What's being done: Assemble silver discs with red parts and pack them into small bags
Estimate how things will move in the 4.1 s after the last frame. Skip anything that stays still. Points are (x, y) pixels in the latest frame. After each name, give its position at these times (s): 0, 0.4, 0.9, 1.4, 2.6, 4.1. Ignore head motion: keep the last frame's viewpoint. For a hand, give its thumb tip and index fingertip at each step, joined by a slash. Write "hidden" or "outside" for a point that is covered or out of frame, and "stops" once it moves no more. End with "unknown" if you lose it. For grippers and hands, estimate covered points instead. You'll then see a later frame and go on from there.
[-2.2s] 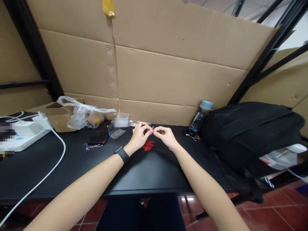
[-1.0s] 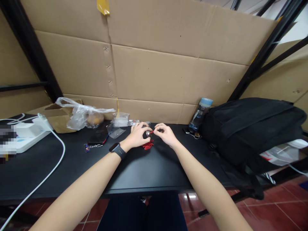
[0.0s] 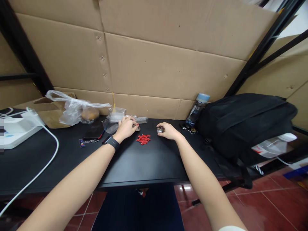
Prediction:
silver disc: (160, 130) (160, 131) (161, 130) (161, 130) (155, 125) (148, 123)
left hand: (138, 126)/(137, 126) (140, 127)/(142, 127) (143, 136)/(142, 137) (145, 133)/(144, 136) (145, 125)/(145, 126) (147, 123)/(147, 124)
right hand: (159, 134)/(157, 128) (161, 134)/(158, 130) (161, 135)/(159, 130) (161, 135)/(159, 129) (154, 131)/(153, 121) (148, 130)/(151, 120)

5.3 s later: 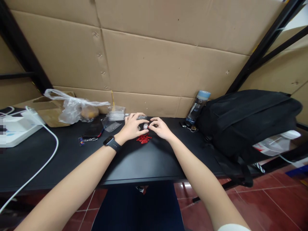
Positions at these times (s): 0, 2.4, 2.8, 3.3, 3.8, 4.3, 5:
silver disc: hidden (138, 129) (138, 129) (137, 130) (139, 128) (140, 125) (144, 123)
left hand: (148, 131)/(148, 123) (133, 127)/(138, 125) (135, 128)/(139, 126) (135, 127)/(138, 129) (137, 126)/(138, 128) (139, 123)/(140, 125) (143, 123)/(143, 124)

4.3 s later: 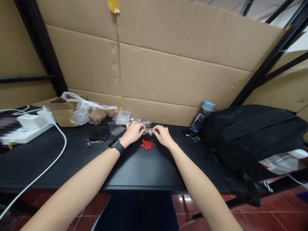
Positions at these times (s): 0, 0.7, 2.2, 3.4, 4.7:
silver disc: (145, 131) (149, 130) (154, 132) (158, 131) (156, 135)
silver disc: (151, 132) (151, 130) (156, 133) (161, 131) (158, 135)
small clear plastic bag: (117, 130) (117, 130) (132, 132) (149, 131) (148, 130)
left hand: (145, 129)/(145, 131) (148, 129)/(148, 130) (135, 140)/(142, 137) (151, 141)/(151, 141) (149, 142)/(151, 141)
right hand: (154, 131)/(153, 133) (152, 130)/(153, 131) (151, 137)/(150, 128) (157, 135)/(156, 130) (153, 140)/(154, 137)

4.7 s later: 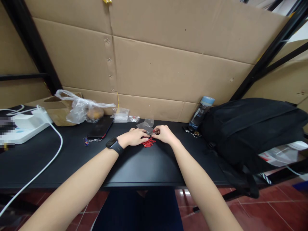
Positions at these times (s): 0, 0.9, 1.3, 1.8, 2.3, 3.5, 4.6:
silver disc: (155, 132) (150, 132) (150, 130) (148, 130) (146, 131) (147, 130) hidden
silver disc: (157, 132) (151, 132) (152, 129) (150, 130) (148, 131) (150, 130) hidden
left hand: (148, 139)/(150, 138) (148, 139)/(151, 139) (148, 139)/(149, 141) (146, 139)/(146, 142) (141, 128)/(146, 125) (143, 130)/(143, 125) (143, 129)/(145, 130)
right hand: (152, 136)/(153, 134) (153, 132)/(152, 131) (149, 131)/(152, 128) (148, 129)/(153, 127) (157, 125)/(155, 125) (154, 131)/(154, 134) (152, 130)/(150, 130)

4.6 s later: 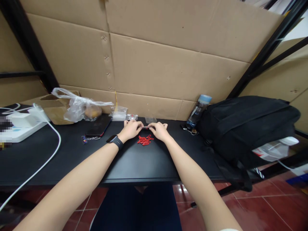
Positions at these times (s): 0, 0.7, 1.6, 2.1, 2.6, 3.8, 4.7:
small clear plastic bag: (148, 124) (145, 127) (156, 122) (162, 122) (150, 121) (141, 125) (141, 125)
left hand: (141, 127)/(143, 128) (140, 128)/(142, 122) (144, 131)/(146, 130) (144, 125)/(145, 122) (142, 130)/(145, 123) (133, 133)/(135, 127) (145, 135)/(145, 137)
right hand: (150, 128)/(148, 128) (150, 129)/(148, 124) (159, 122)/(158, 126) (165, 123)/(163, 127) (153, 125)/(152, 124) (160, 134)/(157, 128) (161, 134)/(159, 127)

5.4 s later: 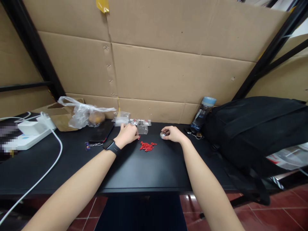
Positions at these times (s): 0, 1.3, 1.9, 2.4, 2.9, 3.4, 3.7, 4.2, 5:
silver disc: (164, 135) (149, 128) (148, 127) (148, 127) (149, 130) (148, 136) (151, 139) stops
small red part: (139, 138) (146, 127) hidden hidden (150, 130) (150, 134) (152, 135) hidden hidden
left hand: (138, 136)/(137, 138) (145, 127)/(145, 128) (147, 128)/(147, 129) (147, 128)/(148, 129) (149, 130)/(148, 131) (149, 137)/(150, 136) (149, 136)/(149, 134) (147, 140)/(154, 143) (153, 143)/(151, 143)
right hand: (164, 139)/(162, 132) (150, 133)/(151, 124) (148, 134)/(149, 124) (147, 134)/(150, 127) (151, 130)/(151, 133) (152, 133)/(151, 134) (153, 134)/(154, 136) (158, 132)/(158, 132) (164, 139)/(162, 134)

